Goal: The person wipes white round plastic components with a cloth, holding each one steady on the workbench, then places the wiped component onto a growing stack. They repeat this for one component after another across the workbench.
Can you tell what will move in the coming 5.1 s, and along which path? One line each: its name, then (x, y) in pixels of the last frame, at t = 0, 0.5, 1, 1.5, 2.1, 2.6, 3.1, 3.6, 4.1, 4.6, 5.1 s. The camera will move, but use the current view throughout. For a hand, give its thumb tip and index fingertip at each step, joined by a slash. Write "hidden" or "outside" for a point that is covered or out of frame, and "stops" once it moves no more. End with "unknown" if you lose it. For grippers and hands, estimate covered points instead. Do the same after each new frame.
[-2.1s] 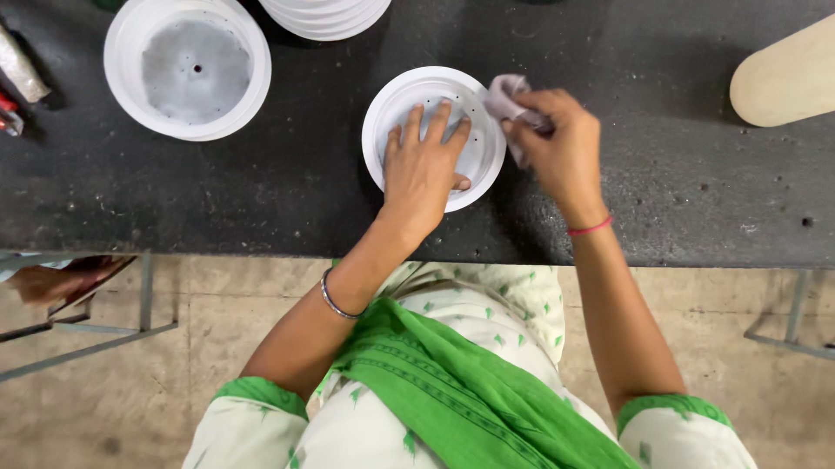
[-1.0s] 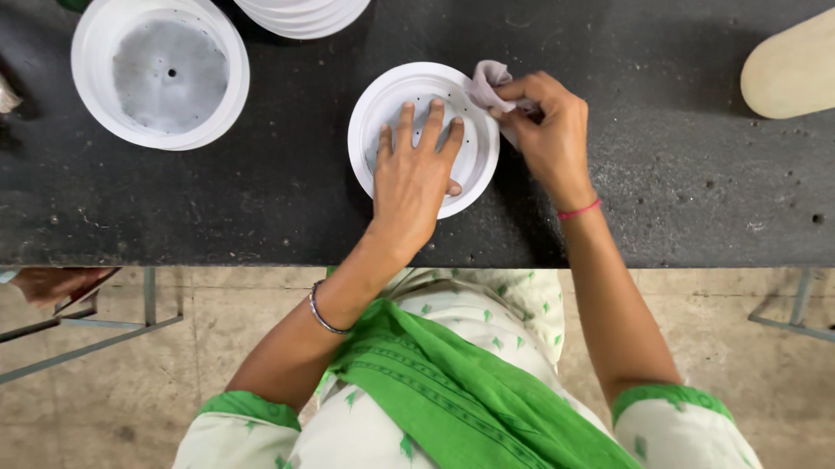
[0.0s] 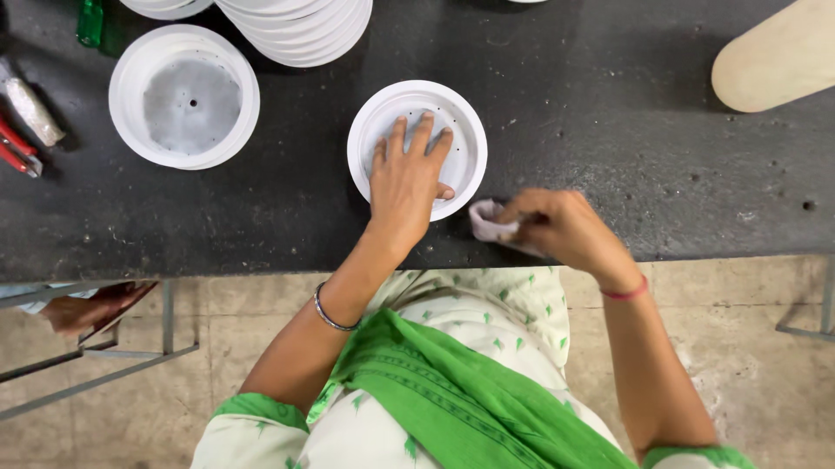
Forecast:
pale lilac cloth: (492, 221) (644, 165) (636, 161) (633, 161) (634, 160) (634, 154) (631, 156) (632, 154) (627, 158) (618, 167) (618, 167)
white round plastic component: (417, 150) (427, 151) (427, 151) (432, 150) (440, 151) (218, 110) (195, 81) (208, 84) (187, 93) stops
left hand: (449, 195)/(449, 133) (354, 130)/(337, 101) (325, 136)/(346, 137) (357, 132)/(369, 137) (384, 142)/(375, 140) (169, 153)/(152, 143) (161, 124)/(135, 113) (162, 130)/(158, 122) (204, 45)/(133, 0) outside (506, 29)/(472, 2)
right hand: (517, 234)/(504, 217) (639, 171)/(651, 162) (633, 173)/(646, 163) (629, 171)/(641, 163) (632, 173)/(642, 164) (633, 162)/(645, 152) (629, 166)/(641, 160) (633, 164)/(640, 157) (626, 170)/(635, 156) (615, 171)/(622, 159) (615, 172)/(623, 159)

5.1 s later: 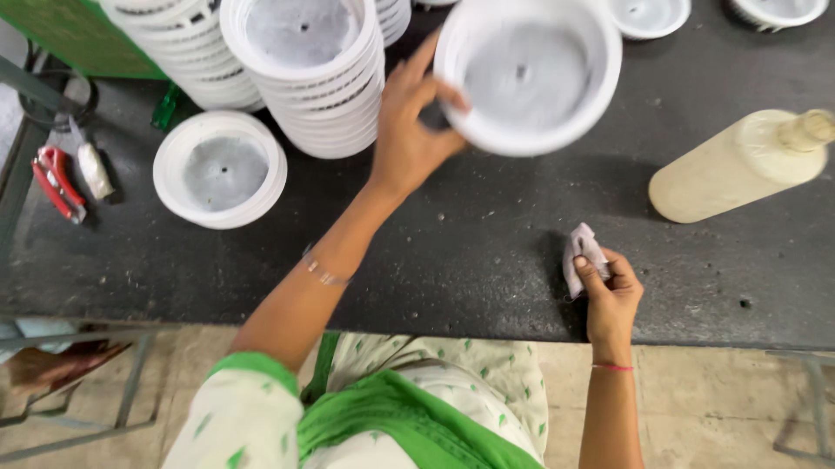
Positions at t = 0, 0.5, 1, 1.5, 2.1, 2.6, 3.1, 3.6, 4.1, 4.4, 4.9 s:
pale lilac cloth: (583, 257) (586, 249) (510, 241) (454, 190) (455, 197) (456, 202) (429, 160) (415, 161) (390, 160) (458, 229) (448, 204)
white round plastic component: (526, 72) (405, 233) (396, 222) (402, 215) (402, 214) (402, 215) (405, 217) (404, 218) (404, 222) (406, 221) (398, 226)
left hand: (481, 137)/(454, 115) (378, 278)/(365, 259) (384, 247)/(398, 226) (426, 242)/(421, 208) (426, 241)/(421, 207) (426, 240)/(420, 208) (427, 239)/(421, 212) (426, 235)/(418, 212) (423, 242)/(417, 220) (424, 241)/(419, 214) (315, 191)/(316, 178)
right hand: (580, 260)/(587, 249) (583, 251)/(592, 243) (515, 260)/(522, 241) (477, 210)/(460, 196) (474, 218)/(456, 209) (474, 221)/(456, 212) (442, 172)/(431, 164) (416, 168)/(409, 160) (403, 178)/(392, 170) (464, 245)/(457, 232) (450, 215)/(448, 194)

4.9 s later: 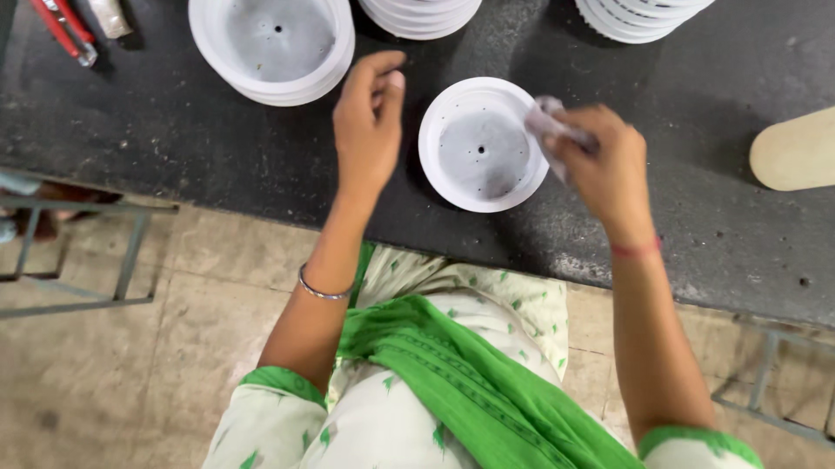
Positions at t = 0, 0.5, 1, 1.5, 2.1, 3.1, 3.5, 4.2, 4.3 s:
pale lilac cloth: (551, 128) (421, 119) (459, 211) (594, 140) (452, 230) (542, 177) (525, 179) (478, 229) (519, 226)
white round plastic component: (484, 145) (493, 142) (496, 140) (493, 144) (492, 140) (497, 139) (495, 136) (499, 137) (510, 136)
left hand: (402, 84)/(402, 68) (370, 102)/(393, 106) (362, 98)/(390, 103) (469, 123)/(477, 107) (471, 135)/(499, 130) (496, 172)/(521, 134) (495, 169)/(519, 130) (496, 161)/(516, 119) (475, 130)/(480, 89)
right hand: (551, 141)/(554, 116) (455, 135)/(431, 122) (498, 217)/(465, 208) (627, 161)/(602, 154) (488, 250)/(470, 227) (546, 210)/(550, 184) (541, 204)/(538, 177) (510, 247)/(502, 226) (543, 247)/(537, 226)

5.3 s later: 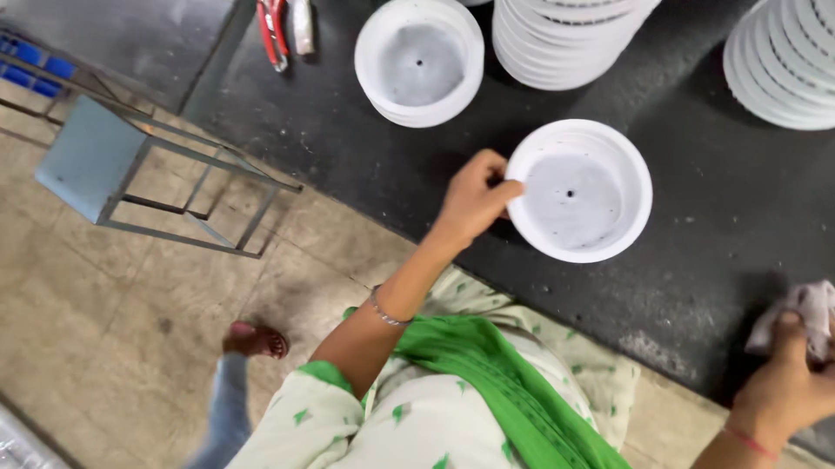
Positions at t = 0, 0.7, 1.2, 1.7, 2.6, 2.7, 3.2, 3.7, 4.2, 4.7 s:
pale lilac cloth: (796, 317) (785, 313) (763, 308) (761, 307) (770, 312) (774, 312) (715, 275) (655, 190) (641, 151) (643, 150)
white round plastic component: (577, 191) (413, 43) (403, 50) stops
white round plastic component: hidden outside outside outside (690, 162) (622, 197) (578, 208) (576, 202) stops
left hand: (515, 183)/(505, 173) (378, 73)/(358, 61) (373, 74)/(323, 36) (803, 58)/outside (608, 202)/(610, 174) (562, 236)/(562, 208) (539, 231)/(561, 207) (584, 243)/(597, 198) (600, 251)/(597, 200) (602, 249)/(599, 196)
right hand: (785, 316)/(811, 304) (772, 319)/(795, 316) (754, 308)/(778, 305) (757, 306)/(778, 300) (765, 313)/(785, 309) (769, 312)/(787, 310) (699, 292)/(721, 281) (661, 227)/(657, 203) (644, 176)/(639, 161) (633, 159)/(639, 146)

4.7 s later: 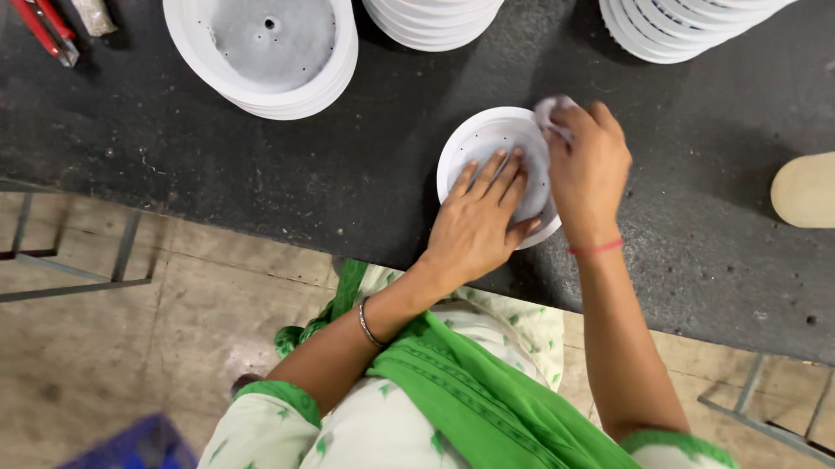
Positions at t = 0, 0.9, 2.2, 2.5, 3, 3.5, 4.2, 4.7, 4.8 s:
pale lilac cloth: (555, 116) (508, 103) (445, 207) (446, 244) (571, 259) (520, 237) (549, 218) (694, 228) (699, 227)
white round plastic component: (504, 177) (503, 180) (523, 181) (521, 183) (518, 180) (519, 181) (517, 175) (526, 178) (526, 178)
left hand: (534, 222)/(521, 169) (534, 226)/(522, 177) (549, 139)/(508, 154) (549, 138)/(508, 155) (538, 158)/(494, 161) (532, 167)/(528, 146) (533, 165)/(525, 134) (442, 139)/(427, 113) (452, 159)/(437, 141)
right hand: (547, 127)/(550, 113) (511, 125)/(507, 113) (461, 209)/(446, 205) (477, 246)/(452, 242) (590, 284)/(571, 262) (534, 265)/(528, 244) (568, 239)/(558, 220) (681, 233)/(690, 227) (689, 231)/(699, 225)

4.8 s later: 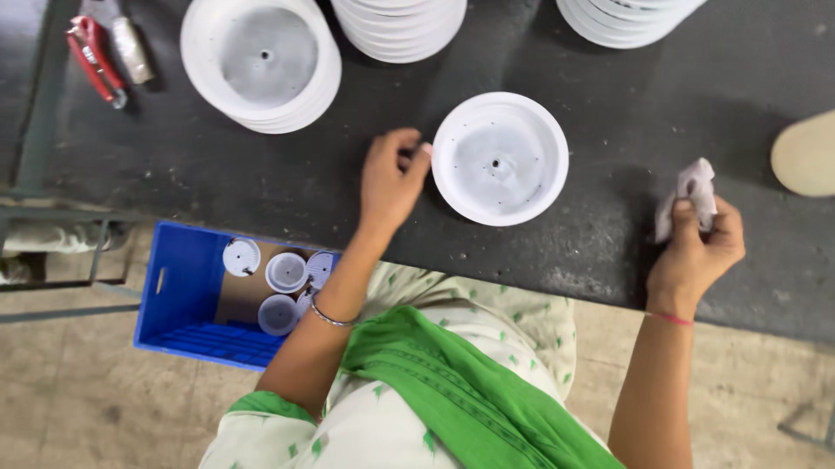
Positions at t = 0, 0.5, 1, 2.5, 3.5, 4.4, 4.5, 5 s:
pale lilac cloth: (688, 195) (683, 190) (678, 193) (653, 195) (648, 195) (646, 198) (614, 203) (550, 135)
white round plastic component: (500, 159) (465, 132) (263, 32) (249, 48) stops
white round plastic component: hidden outside outside outside outside (483, 169) (481, 168) (482, 163)
left hand: (427, 149)/(413, 134) (397, 142)/(387, 131) (225, 70)/(204, 64) (470, 19)/outside outside (429, 144)/(421, 121) (440, 154)/(433, 131) (507, 200)/(497, 164)
right hand: (678, 201)/(688, 194) (676, 196)/(687, 187) (672, 202)/(685, 190) (649, 196)/(662, 186) (643, 195)/(655, 185) (637, 199)/(649, 191) (608, 210)/(622, 198) (551, 157)/(551, 141)

